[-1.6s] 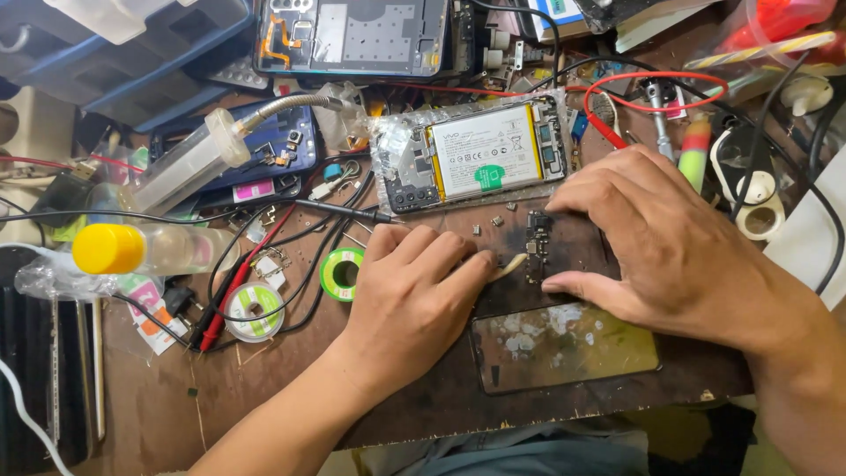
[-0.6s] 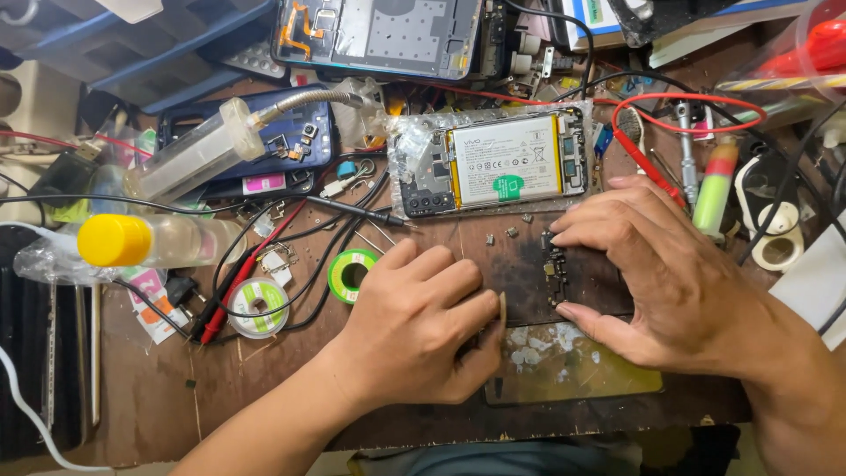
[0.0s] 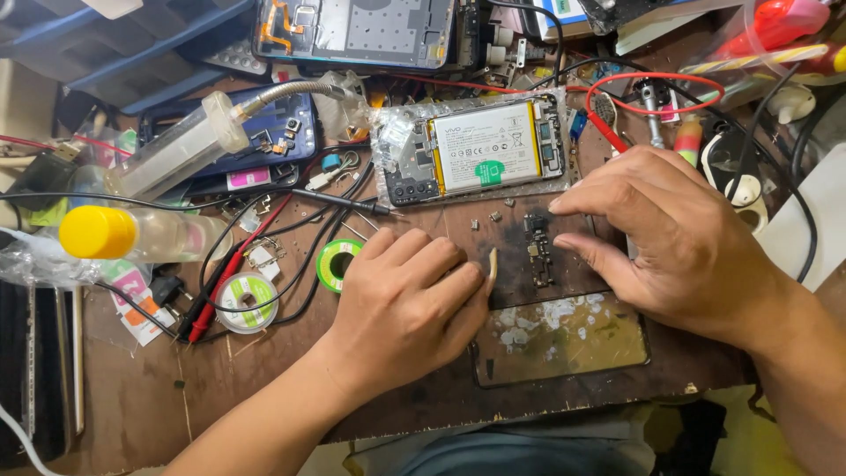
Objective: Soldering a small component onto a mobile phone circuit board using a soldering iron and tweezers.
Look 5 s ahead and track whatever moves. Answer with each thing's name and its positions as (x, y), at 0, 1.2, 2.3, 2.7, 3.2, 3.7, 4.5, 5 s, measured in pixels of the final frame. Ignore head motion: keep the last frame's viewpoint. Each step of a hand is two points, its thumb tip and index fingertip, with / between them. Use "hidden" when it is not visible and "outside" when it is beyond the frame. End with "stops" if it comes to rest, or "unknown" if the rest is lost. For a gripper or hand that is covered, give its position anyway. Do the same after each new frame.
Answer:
tiny metal charging connector: (496, 216) (549, 190) (545, 196) (541, 195) stops
left hand: (488, 268)/(456, 293) (491, 189)/(498, 194) (501, 167)/(528, 199) (518, 182)/(525, 206) stops
right hand: (555, 237)/(563, 206) (559, 190)/(585, 142) (547, 207)/(578, 179) (545, 208)/(586, 160) (543, 207)/(592, 144) (544, 210)/(576, 150) stops

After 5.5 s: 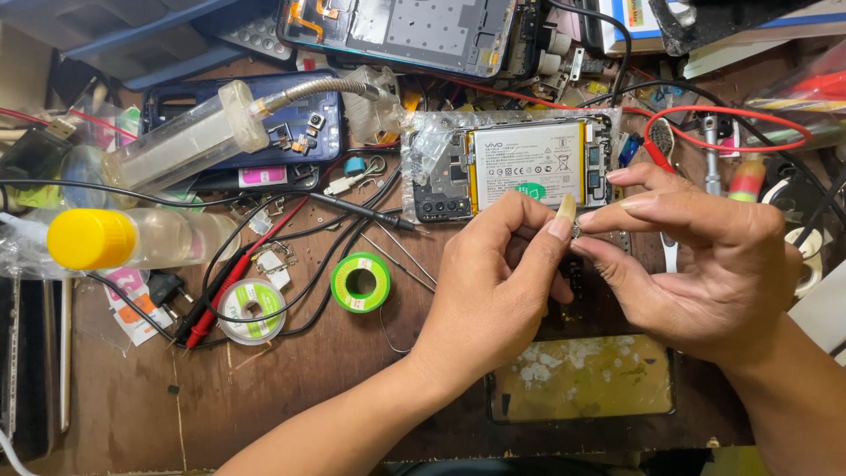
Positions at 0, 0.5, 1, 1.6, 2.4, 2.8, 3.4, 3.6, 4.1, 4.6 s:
tiny metal charging connector: (575, 229) (580, 230) (537, 198) (550, 221) (560, 228) (538, 209) (544, 206) (545, 208) (550, 211) (553, 217)
flat perforated metal tweezers: (625, 242) (625, 242) (625, 242) (625, 242) (673, 220) (760, 78) (738, 121) (782, 122) (796, 146) (731, 168)
left hand: (563, 223)/(564, 249) (569, 220)/(574, 246) (524, 191)/(519, 216) (542, 211)/(535, 240) (551, 217)/(544, 241) (527, 201)/(526, 220) (531, 198)/(530, 223) (532, 199)/(534, 221) (535, 203)/(538, 227) (541, 206)/(544, 230)
right hand: (585, 250)/(638, 195) (589, 249)/(642, 199) (721, 171)/(723, 172) (631, 244)/(667, 229) (701, 229)/(714, 239) (729, 148)/(764, 68) outside/(757, 205) (766, 144)/(727, 97) (779, 188)/(708, 195) (640, 198)/(651, 191)

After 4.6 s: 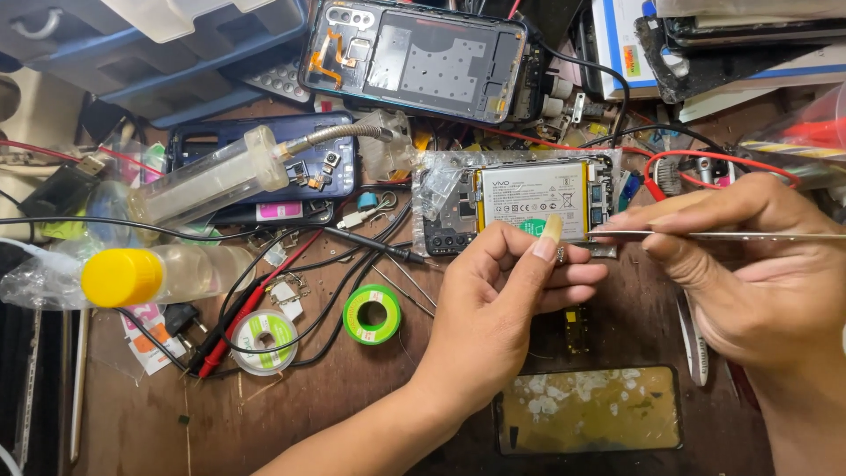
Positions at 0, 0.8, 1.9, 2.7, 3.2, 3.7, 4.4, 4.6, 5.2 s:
flat perforated metal tweezers: (727, 235) (702, 227) (693, 225) (694, 223) (692, 224) (691, 220) (698, 219) (712, 220) (724, 221)
right hand: (642, 236)/(653, 229) (621, 233)/(635, 229) (616, 231)/(627, 231) (622, 227)/(636, 223) (617, 233)/(630, 231) (620, 225)/(638, 223) (621, 226)/(636, 225) (615, 230)/(628, 228) (615, 231)/(629, 230)

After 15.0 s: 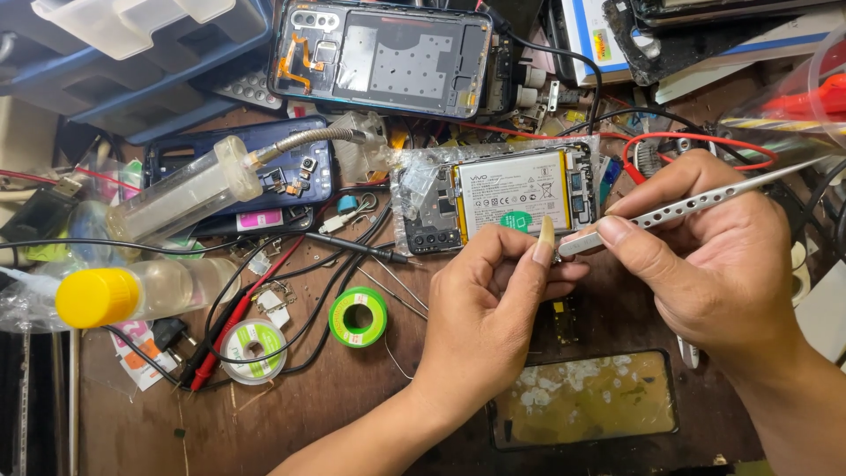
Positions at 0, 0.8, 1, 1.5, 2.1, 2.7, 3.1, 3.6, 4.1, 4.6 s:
flat perforated metal tweezers: (693, 204) (692, 205) (692, 204) (695, 203) (695, 202) (653, 267) (648, 277) (641, 285) (637, 290) (634, 289)
right hand: (607, 220)/(621, 215) (607, 222)/(622, 217) (604, 224)/(618, 219) (609, 220)/(625, 214) (608, 217)/(623, 211) (554, 269)/(571, 226) (557, 256)/(564, 238) (559, 254)/(563, 243) (549, 255)/(561, 246) (552, 256)/(559, 247)

